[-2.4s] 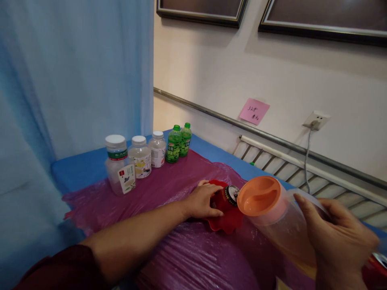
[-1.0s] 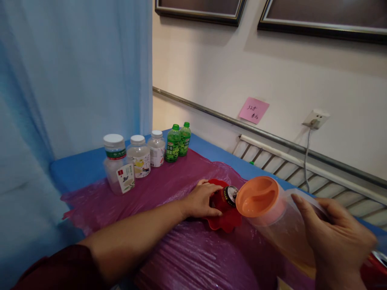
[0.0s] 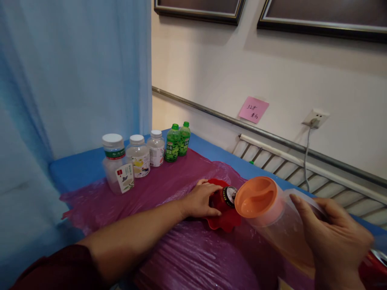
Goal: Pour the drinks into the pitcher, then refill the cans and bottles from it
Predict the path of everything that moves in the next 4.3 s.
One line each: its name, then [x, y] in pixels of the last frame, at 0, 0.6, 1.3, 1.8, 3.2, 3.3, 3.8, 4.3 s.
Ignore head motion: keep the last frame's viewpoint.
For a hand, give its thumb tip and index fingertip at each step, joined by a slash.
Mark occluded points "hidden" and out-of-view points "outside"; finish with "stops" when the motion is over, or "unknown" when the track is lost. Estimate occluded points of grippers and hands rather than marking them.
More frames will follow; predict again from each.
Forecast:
clear pitcher with orange lid: [276, 222] [276, 221] [275, 205] [289, 197] [297, 202] [301, 200] stops
red drink can: [224, 199] [223, 199] [225, 194] [225, 186] [226, 188] [226, 188] [230, 187] [360, 275]
left hand: [221, 219]/[225, 192] [221, 219]/[225, 192] [224, 213]/[226, 189] [222, 200]/[221, 181] [222, 203]/[221, 181] [222, 203]/[221, 180] [226, 200]/[225, 181] [226, 194]/[226, 179]
right hand: [294, 195]/[306, 206] [295, 196]/[304, 207] [312, 191]/[307, 203] [327, 195]/[313, 205] [339, 200]/[331, 205] [342, 198]/[351, 204] [221, 193]/[231, 175] [340, 266]/[356, 254]

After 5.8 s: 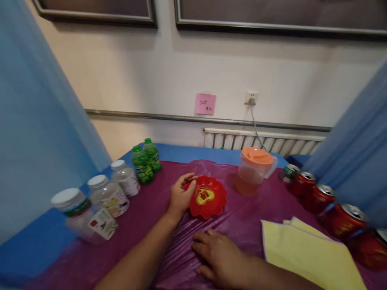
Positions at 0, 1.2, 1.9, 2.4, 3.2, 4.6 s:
clear bottle with green neck band and white label: [91, 221] [91, 221] [91, 221] [140, 205] [196, 186] [172, 167]
white bottle cap: [66, 197] [66, 197] [66, 197] [141, 192] [226, 186] [233, 231]
left hand: [197, 181]/[193, 175] [185, 172]/[185, 169] [115, 236]/[72, 229] unknown
right hand: [197, 275]/[190, 249] [194, 277]/[189, 252] [200, 278]/[193, 252] [211, 276]/[200, 263] [225, 190]/[224, 186] [234, 236]/[237, 232]

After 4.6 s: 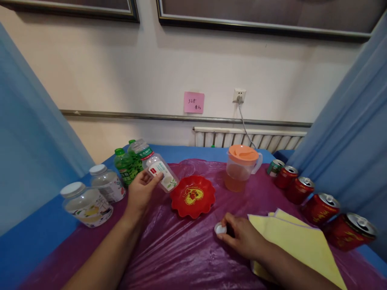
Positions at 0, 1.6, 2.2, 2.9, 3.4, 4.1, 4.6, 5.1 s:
clear pitcher with orange lid: [240, 168] hidden [231, 153] [214, 153] [212, 154] [215, 151] stops
clear bottle with green neck band and white label: [157, 169] [188, 185] [190, 185] [192, 187] stops
left hand: [163, 173]/[157, 169] [191, 189]/[185, 178] [192, 192]/[185, 179] [194, 194]/[187, 180] stops

